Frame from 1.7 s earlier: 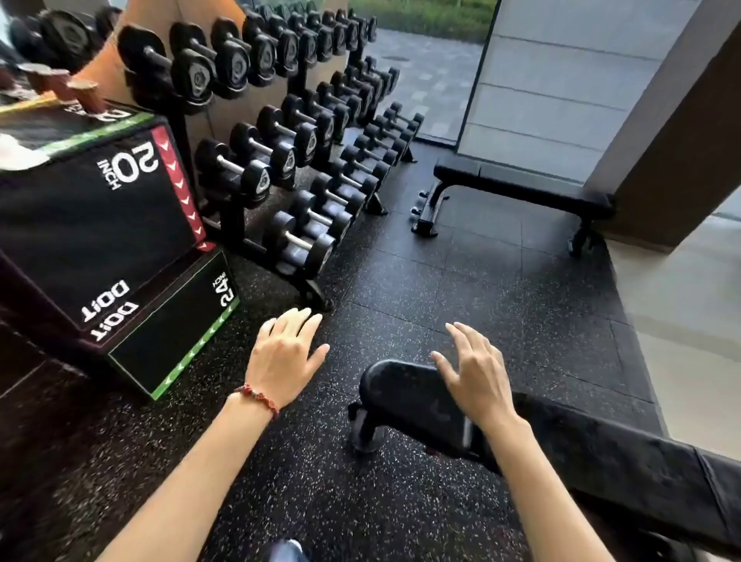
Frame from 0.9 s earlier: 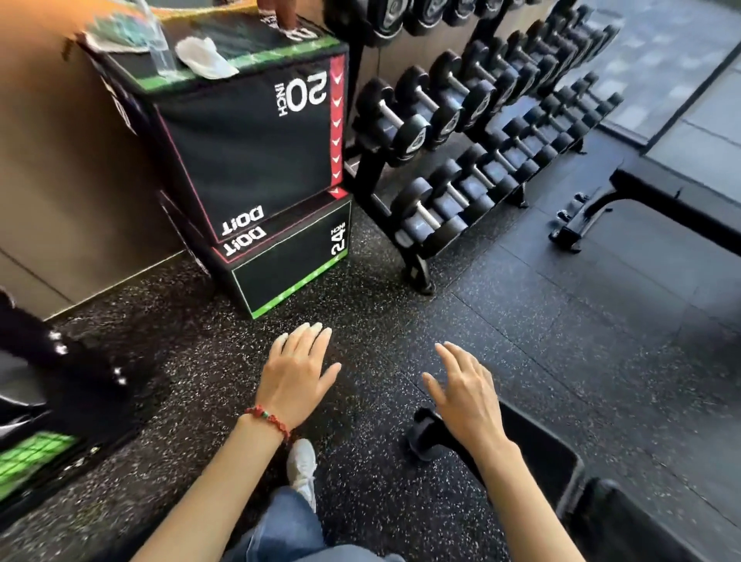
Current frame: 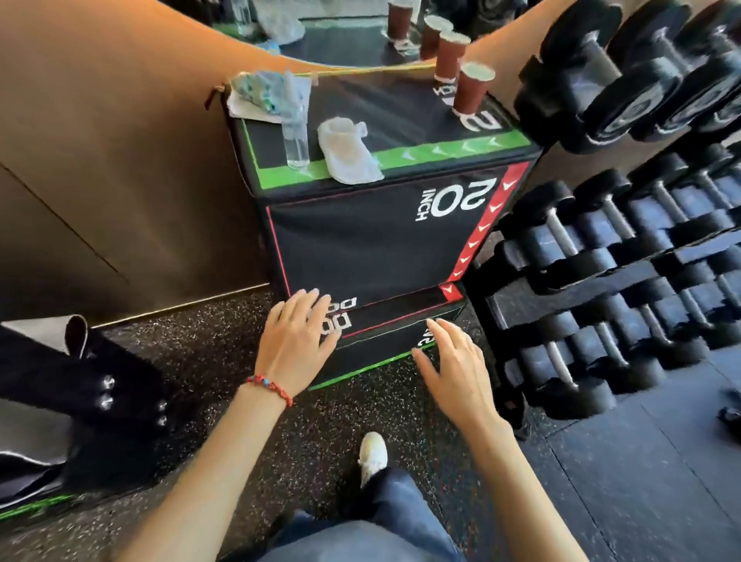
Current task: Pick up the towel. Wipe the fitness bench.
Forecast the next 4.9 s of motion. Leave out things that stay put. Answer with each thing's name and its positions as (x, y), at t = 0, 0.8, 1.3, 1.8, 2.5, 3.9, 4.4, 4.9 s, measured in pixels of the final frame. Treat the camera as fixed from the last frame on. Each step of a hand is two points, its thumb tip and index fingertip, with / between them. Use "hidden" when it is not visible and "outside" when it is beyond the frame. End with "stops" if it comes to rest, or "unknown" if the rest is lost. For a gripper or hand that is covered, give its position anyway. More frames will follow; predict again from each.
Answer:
white towel: (348, 151) (348, 151) (343, 147) (412, 190) (621, 431) outside outside outside
left hand: (333, 330)/(320, 299) (302, 201)/(289, 179) (302, 187)/(291, 173) (361, 186)/(354, 179) (569, 366)/(561, 345) outside outside outside
right hand: (415, 348)/(430, 318) (356, 154)/(371, 142) (342, 149)/(359, 153) (403, 196)/(413, 191) (608, 417)/(641, 422) outside outside outside

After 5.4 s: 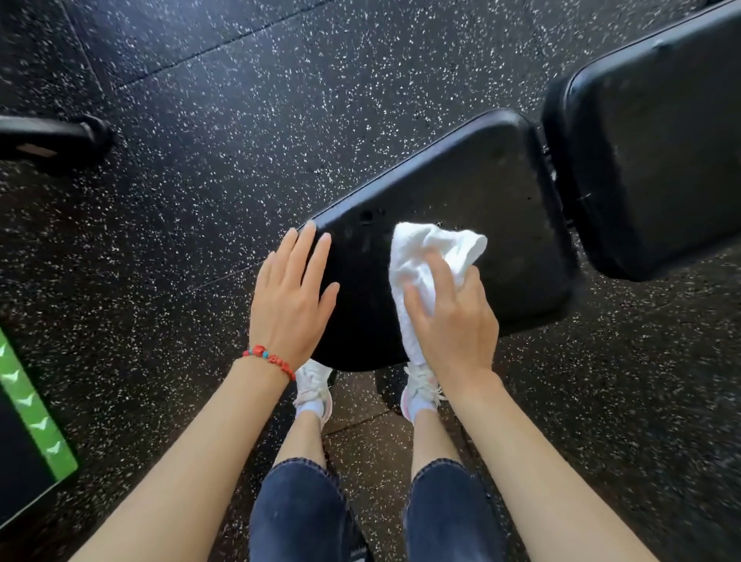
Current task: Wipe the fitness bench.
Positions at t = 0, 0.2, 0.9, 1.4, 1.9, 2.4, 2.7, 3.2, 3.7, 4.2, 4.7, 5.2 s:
white towel: (426, 272) (433, 249) (384, 204) (459, 190) (496, 169) (522, 187) (541, 186) (505, 289) (619, 275) (649, 203) (602, 87) (617, 144)
left hand: (331, 279)/(318, 240) (329, 277)/(319, 235) (328, 280)/(320, 233) (355, 271)/(342, 225) (373, 268)/(362, 221) (424, 256)/(420, 205) (422, 257)/(420, 205) (423, 256)/(418, 209) (501, 265)/(487, 220) (539, 213)/(518, 171) stops
right hand: (416, 278)/(433, 253) (423, 240)/(447, 228) (374, 200)/(392, 182) (453, 185)/(469, 173) (483, 162)/(499, 150) (510, 174)/(527, 164) (533, 173)/(545, 169) (494, 278)/(511, 272) (612, 266)/(637, 246) (638, 196)/(655, 183) (587, 91)/(614, 74) (600, 138)/(624, 121)

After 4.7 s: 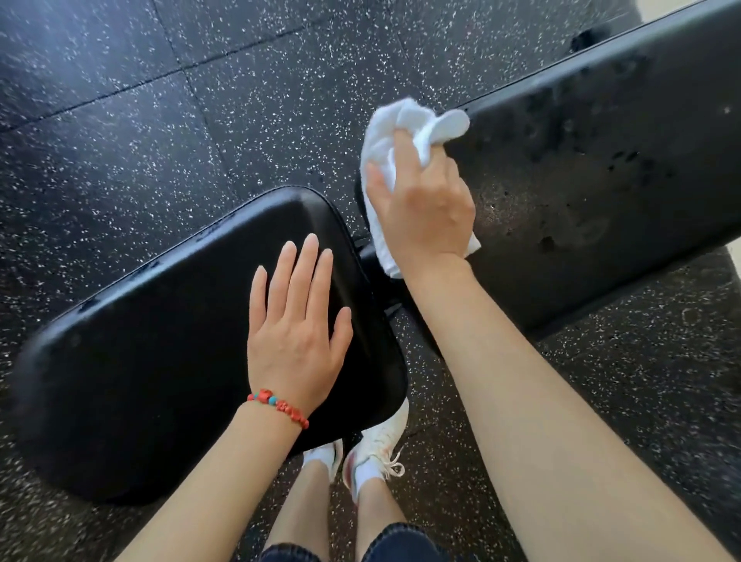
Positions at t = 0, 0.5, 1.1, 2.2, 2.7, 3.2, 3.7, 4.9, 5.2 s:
white towel: (401, 160) (422, 220) (489, 116) (543, 182) (531, 257) (627, 243) (653, 219) (626, 71) (589, 95)
left hand: (336, 297)/(317, 248) (337, 296)/(317, 247) (377, 234)/(354, 187) (426, 225)/(395, 176) (431, 231)/(416, 180) (528, 211)/(514, 155) (560, 194)/(539, 143) (550, 168)/(517, 126) (556, 160)/(528, 116)
right hand: (384, 165)/(411, 147) (400, 215)/(429, 195) (475, 102)/(493, 70) (528, 179)/(542, 163) (520, 246)/(537, 236) (613, 235)/(625, 223) (645, 209)/(652, 199) (614, 77)/(642, 59) (586, 87)/(583, 78)

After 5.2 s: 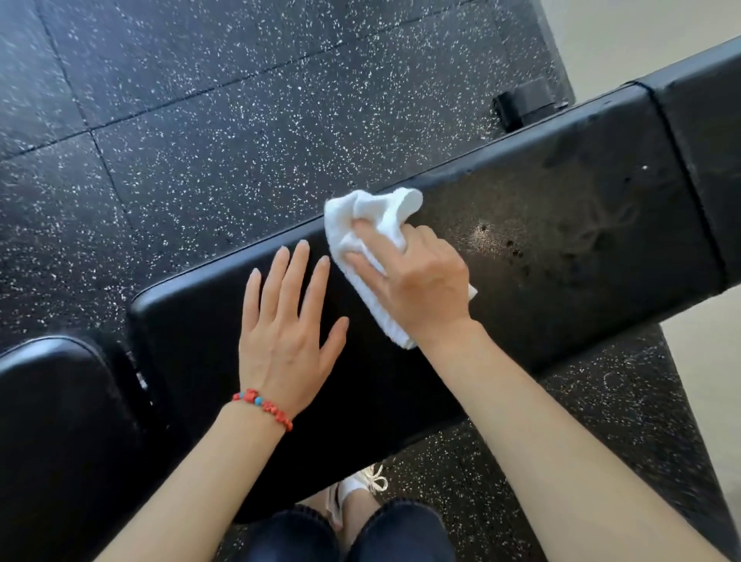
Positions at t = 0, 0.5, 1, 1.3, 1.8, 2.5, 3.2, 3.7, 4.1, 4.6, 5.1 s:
white towel: (368, 243) (424, 213) (495, 196) (579, 170) (619, 197) (588, 138) (618, 293) outside outside outside (735, 176)
left hand: (337, 308)/(314, 258) (363, 302)/(339, 251) (431, 277)/(414, 227) (433, 276)/(414, 226) (482, 266)/(469, 216) (512, 238)/(499, 190) (533, 271)/(514, 225) (659, 278)/(633, 229) (687, 226)/(667, 181) (679, 224)/(666, 179) (658, 187)/(638, 145)
right hand: (357, 241)/(368, 223) (413, 210)/(422, 195) (494, 185)/(494, 171) (560, 170)/(573, 147) (598, 193)/(608, 181) (589, 141)/(607, 136) (600, 283)/(616, 274) outside outside outside (736, 162)/(737, 154)

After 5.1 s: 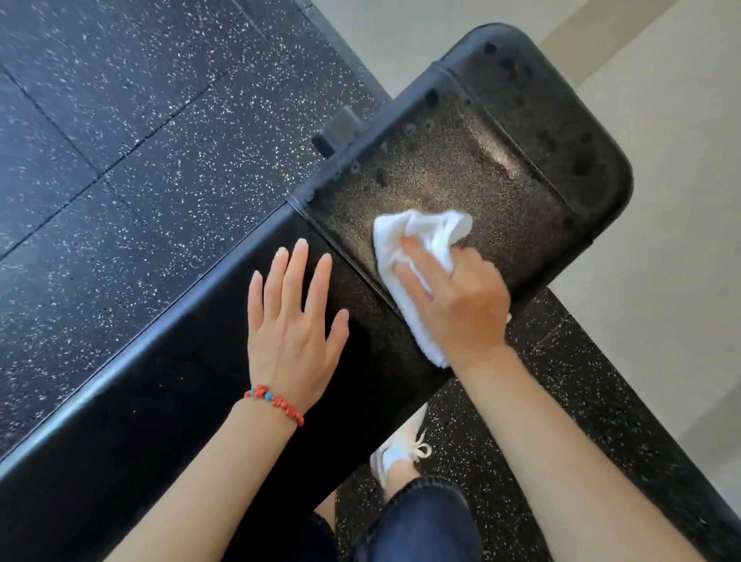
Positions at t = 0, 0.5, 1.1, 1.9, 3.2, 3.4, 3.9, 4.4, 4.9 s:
white towel: (416, 263) (368, 224) (401, 120) (479, 158) (598, 187) (588, 229) (670, 381) outside hidden
left hand: (339, 305)/(318, 257) (337, 304)/(318, 258) (337, 287)/(313, 242) (411, 216)/(385, 171) (492, 225)/(472, 179) (483, 248)/(477, 190) (497, 362)/(505, 276) outside unknown
right hand: (407, 253)/(416, 236) (354, 219)/(363, 201) (385, 117)/(395, 101) (465, 152)/(475, 132) (581, 187)/(592, 171) (572, 230)/(587, 206) (670, 355)/(688, 324) outside unknown

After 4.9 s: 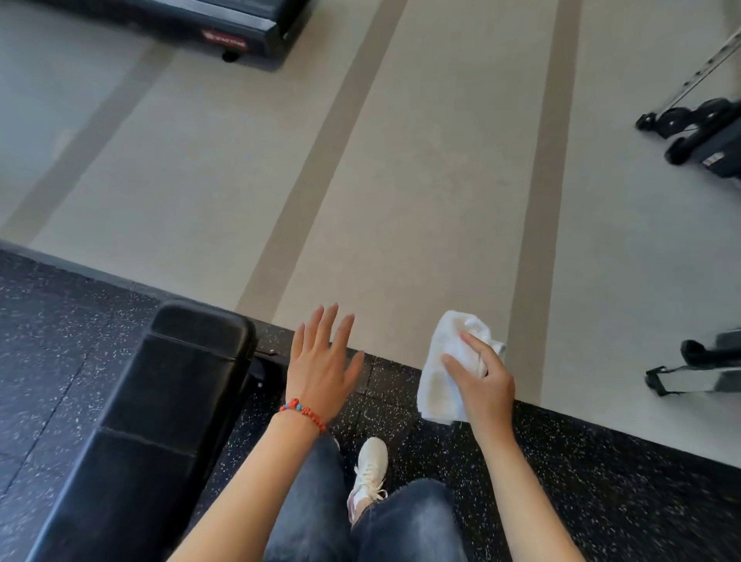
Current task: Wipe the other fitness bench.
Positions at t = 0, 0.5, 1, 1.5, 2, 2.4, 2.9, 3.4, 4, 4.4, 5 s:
white towel: (454, 362) (476, 223) (432, 92) (328, 20) (166, 10) outside outside outside outside outside outside
left hand: (358, 352)/(347, 317) (388, 227)/(378, 199) (359, 120)/(342, 96) (291, 82)/(261, 63) (144, 77)/(110, 66) (25, 66)/outside outside outside outside outside outside
right hand: (444, 355)/(456, 332) (469, 217)/(478, 200) (424, 88)/(428, 70) (320, 20)/(313, 4) (159, 13)/outside (38, 2)/outside outside outside outside outside outside

